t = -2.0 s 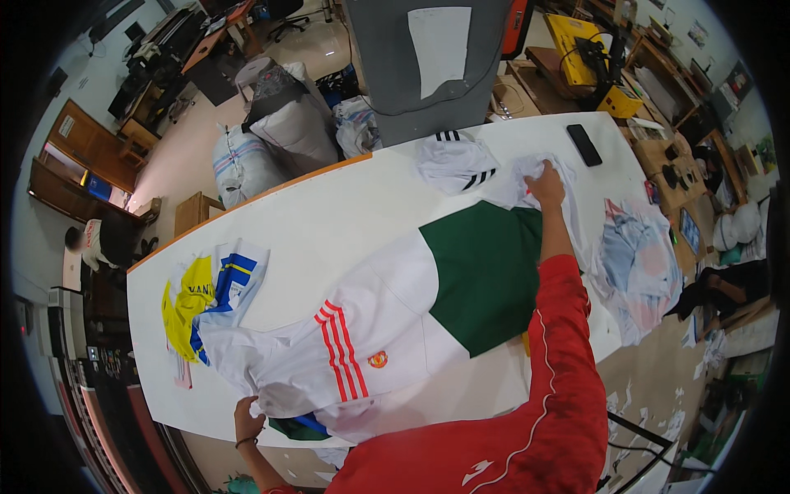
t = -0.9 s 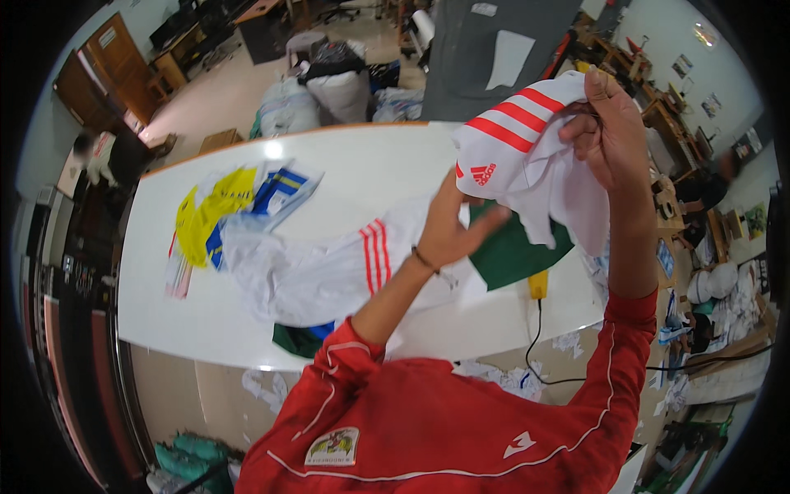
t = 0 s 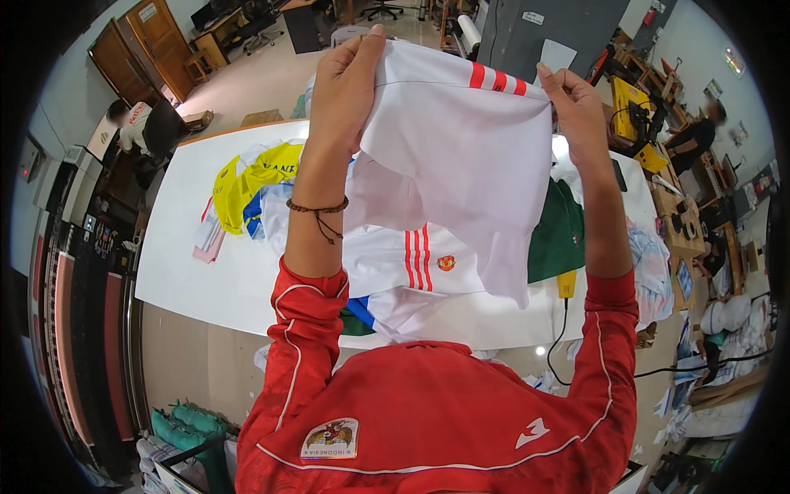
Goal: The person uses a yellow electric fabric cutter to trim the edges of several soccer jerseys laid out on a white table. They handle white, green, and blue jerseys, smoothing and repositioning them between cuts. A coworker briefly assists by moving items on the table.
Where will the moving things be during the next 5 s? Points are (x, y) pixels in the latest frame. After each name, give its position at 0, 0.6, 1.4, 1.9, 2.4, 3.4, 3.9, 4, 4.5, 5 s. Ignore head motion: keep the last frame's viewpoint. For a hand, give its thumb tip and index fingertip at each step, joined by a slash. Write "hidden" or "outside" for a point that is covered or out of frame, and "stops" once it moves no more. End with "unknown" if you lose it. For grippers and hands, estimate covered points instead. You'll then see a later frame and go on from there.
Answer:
white fabric panel with red stripes and Adidas logo: (457, 154) (399, 180) (487, 169) (461, 136) (436, 251) (462, 309) (484, 319) (504, 246) (473, 159) (473, 159)
long white and blue printed fabric strip: (274, 222) (274, 222) (274, 222) (274, 222) (274, 222) (274, 222) (274, 222) (274, 222) (328, 246) (333, 244)
left hand: (379, 26)/(398, 49) (382, 40)/(386, 71) (382, 103)/(382, 92) (332, 70)/(342, 47) (319, 287)/(326, 272) (464, 351)/(474, 340) (427, 328)/(444, 303) (399, 312)/(404, 295) (404, 332)/(408, 317) (377, 304)/(377, 299)
right hand: (541, 68)/(550, 101) (458, 131)/(464, 119) (548, 71)/(542, 84) (626, 114)/(623, 88) (527, 317)/(524, 305) (508, 344)/(498, 317) (505, 274)/(505, 253) (528, 209)/(524, 194) (532, 195)/(536, 188) (545, 276)/(557, 268)

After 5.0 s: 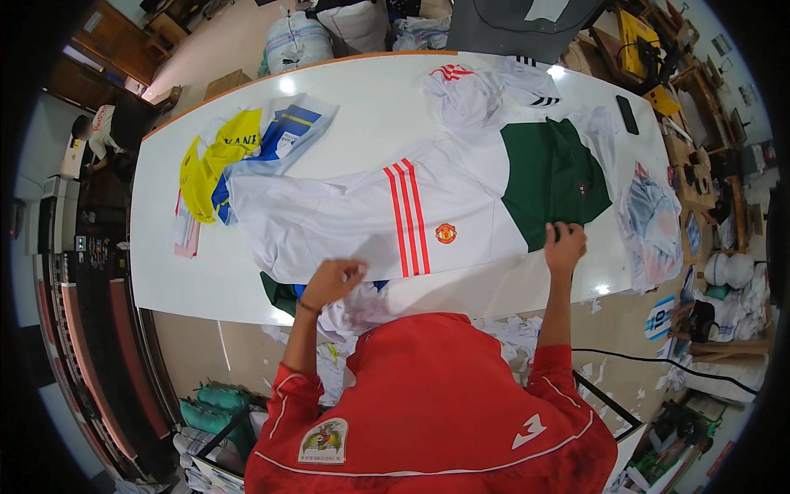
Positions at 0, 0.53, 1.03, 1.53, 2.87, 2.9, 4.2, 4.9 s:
yellow electric fabric cutter: hidden (574, 239) (565, 248) (575, 305) (501, 318) (500, 318) (497, 289) (495, 252)
white fabric panel with red stripes and club crest: (420, 216) (416, 211) (413, 210) (405, 204) (402, 223) stops
long white and blue printed fabric strip: (296, 241) (282, 225) (280, 223) (284, 226) (289, 255) stops
left hand: (365, 277)/(365, 269) (343, 199)/(327, 165) (368, 226)/(351, 181) (364, 224)/(339, 185) (397, 303)/(398, 285) stops
right hand: (550, 229)/(563, 220) (559, 240)/(575, 242) (564, 231)/(566, 231) (560, 312)/(568, 309) (496, 339)/(517, 318) (497, 337)/(517, 317) (498, 308)/(516, 289) (496, 272)/(516, 257)

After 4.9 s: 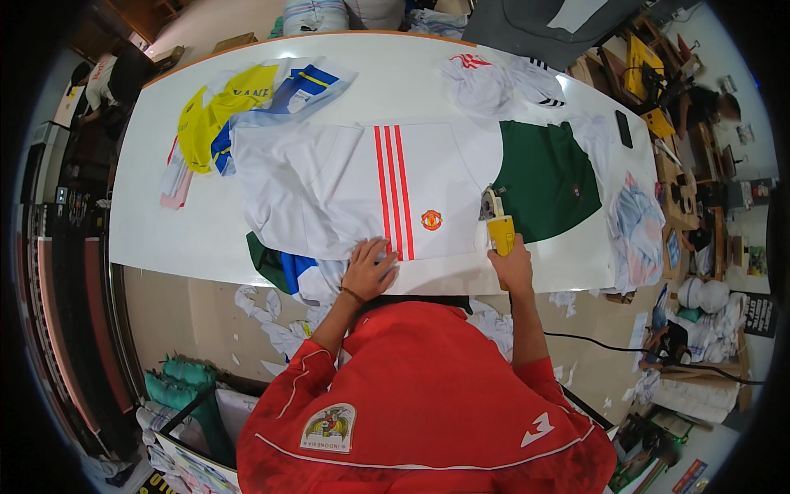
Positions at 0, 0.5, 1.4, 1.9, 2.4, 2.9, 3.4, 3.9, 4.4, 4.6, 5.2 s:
yellow electric fabric cutter: (499, 227) (505, 208) (494, 188) (476, 147) (483, 144) (574, 212) (532, 220) (537, 207) (538, 218) (551, 214) (504, 287)
white fabric panel with red stripes and club crest: (405, 193) (405, 193) (405, 193) (405, 193) (405, 193) (425, 184) (477, 177) (488, 179) (495, 179) (500, 187) (502, 187)
dark green fabric panel: (547, 177) (547, 177) (547, 177) (547, 177) (547, 177) (559, 166) (568, 181) stops
long white and blue printed fabric strip: (290, 210) (290, 210) (290, 210) (290, 210) (290, 210) (296, 199) (320, 188) (283, 209) (287, 209) (290, 211) (288, 217)
left hand: (394, 270)/(396, 255) (395, 270)/(396, 255) (393, 273)/(395, 255) (395, 273)/(397, 254) (397, 271)/(397, 255) (458, 214)/(450, 174) (457, 209)/(459, 196) (278, 228)/(279, 218) (372, 254)/(368, 239) (384, 282)/(380, 273) (378, 228)/(351, 190)
right hand: (492, 252)/(511, 242) (503, 233)/(519, 216) (497, 215)/(511, 193) (475, 171)/(491, 158) (480, 164)/(495, 149) (564, 229)/(578, 220) (517, 232)/(530, 221) (525, 219)/(538, 209) (525, 231)/(539, 223) (538, 229)/(552, 220) (493, 310)/(509, 295)

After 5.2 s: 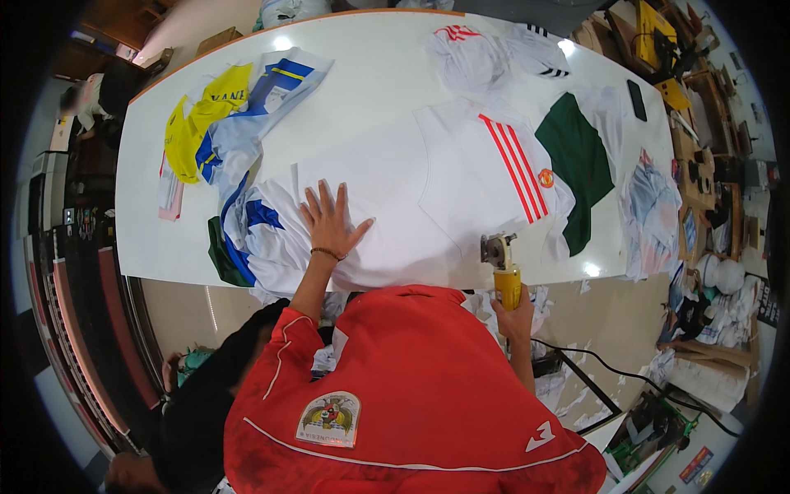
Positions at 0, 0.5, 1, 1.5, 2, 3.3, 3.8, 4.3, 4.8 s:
yellow electric fabric cutter: (505, 277) (484, 302) (482, 288) (488, 274) (489, 259) (459, 241) (450, 237) (454, 221) (456, 212)
left hand: (370, 221)/(339, 185) (400, 271)/(390, 232) stops
right hand: (493, 302)/(510, 285) (475, 321)/(497, 307) (471, 305)/(492, 294) (481, 294)/(499, 280) (487, 281)/(503, 263) (456, 266)/(474, 250) (441, 259)/(464, 249) (444, 242)/(468, 234) (446, 235)/(469, 225)

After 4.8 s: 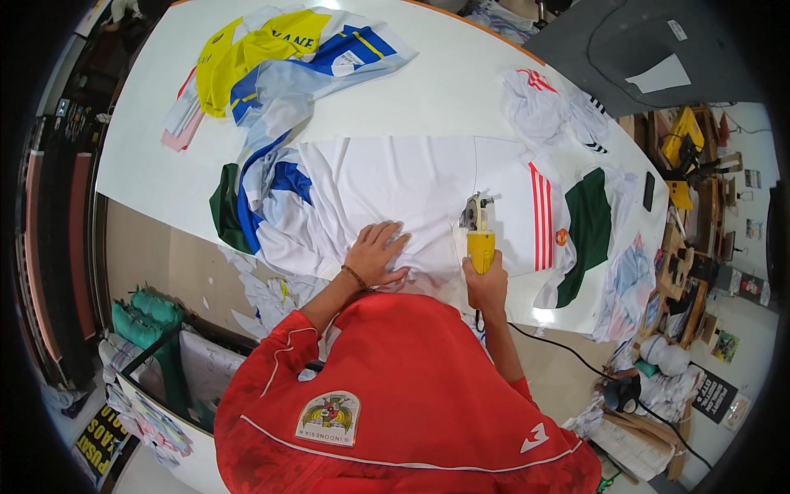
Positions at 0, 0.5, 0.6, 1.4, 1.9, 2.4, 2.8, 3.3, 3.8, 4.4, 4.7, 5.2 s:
yellow electric fabric cutter: (480, 241) (473, 247) (476, 241) (494, 199) (492, 151) (541, 233) (553, 275) (538, 281) (517, 311) (495, 327) (494, 331) (485, 340)
white fabric panel with red stripes and club crest: (531, 215) (531, 215) (531, 215) (531, 215) (531, 215) (531, 215) (507, 215) (434, 187) (455, 222) (451, 211) (450, 205) (447, 213)
long white and blue printed fabric strip: (300, 195) (300, 195) (300, 195) (300, 195) (301, 197) (300, 177) stops
left hand: (405, 269)/(407, 236) (404, 269)/(407, 236) (404, 269)/(407, 236) (405, 270)/(408, 237) (392, 242)/(394, 218) (395, 176)/(390, 161) (446, 253)/(458, 245) (451, 175)/(448, 138) (467, 245)/(489, 207) (463, 184)/(465, 147) (467, 198)/(466, 156) (423, 252)/(424, 215)
right hand: (466, 259)/(486, 256) (458, 263)/(481, 260) (461, 257)/(483, 255) (484, 217)/(504, 214) (486, 172)/(501, 168) (530, 244)/(535, 236) (545, 281)/(548, 278) (527, 287)/(529, 283) (506, 318)/(511, 316) (484, 337)/(493, 333) (481, 343)/(491, 338) (472, 355)/(491, 349)

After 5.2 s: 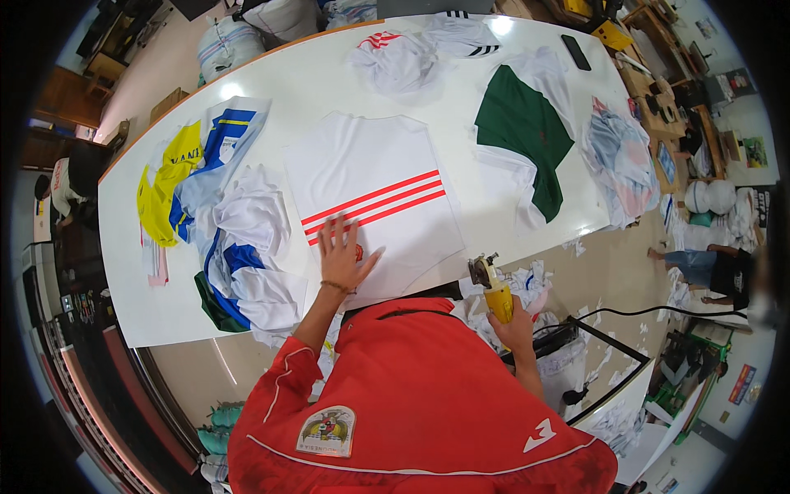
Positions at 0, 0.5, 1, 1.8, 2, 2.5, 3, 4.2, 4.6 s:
yellow electric fabric cutter: (495, 294) (490, 289) (488, 279) (477, 221) (474, 207) (461, 167) (450, 127) (509, 157) (493, 143)
left hand: (378, 251)/(358, 220) (423, 162)/(411, 136) (352, 262)/(328, 240) (354, 266)/(330, 243) (355, 266)/(331, 244) (354, 266)/(331, 244) (354, 265)/(330, 244) (326, 270)/(296, 258) (327, 227)/(310, 210)
right hand: (489, 315)/(507, 298) (483, 309)/(503, 295) (482, 298)/(502, 285) (473, 243)/(492, 235) (468, 227)/(488, 220) (457, 188)/(476, 180) (445, 144)/(466, 134) (503, 163)/(505, 163) (486, 146)/(489, 150)

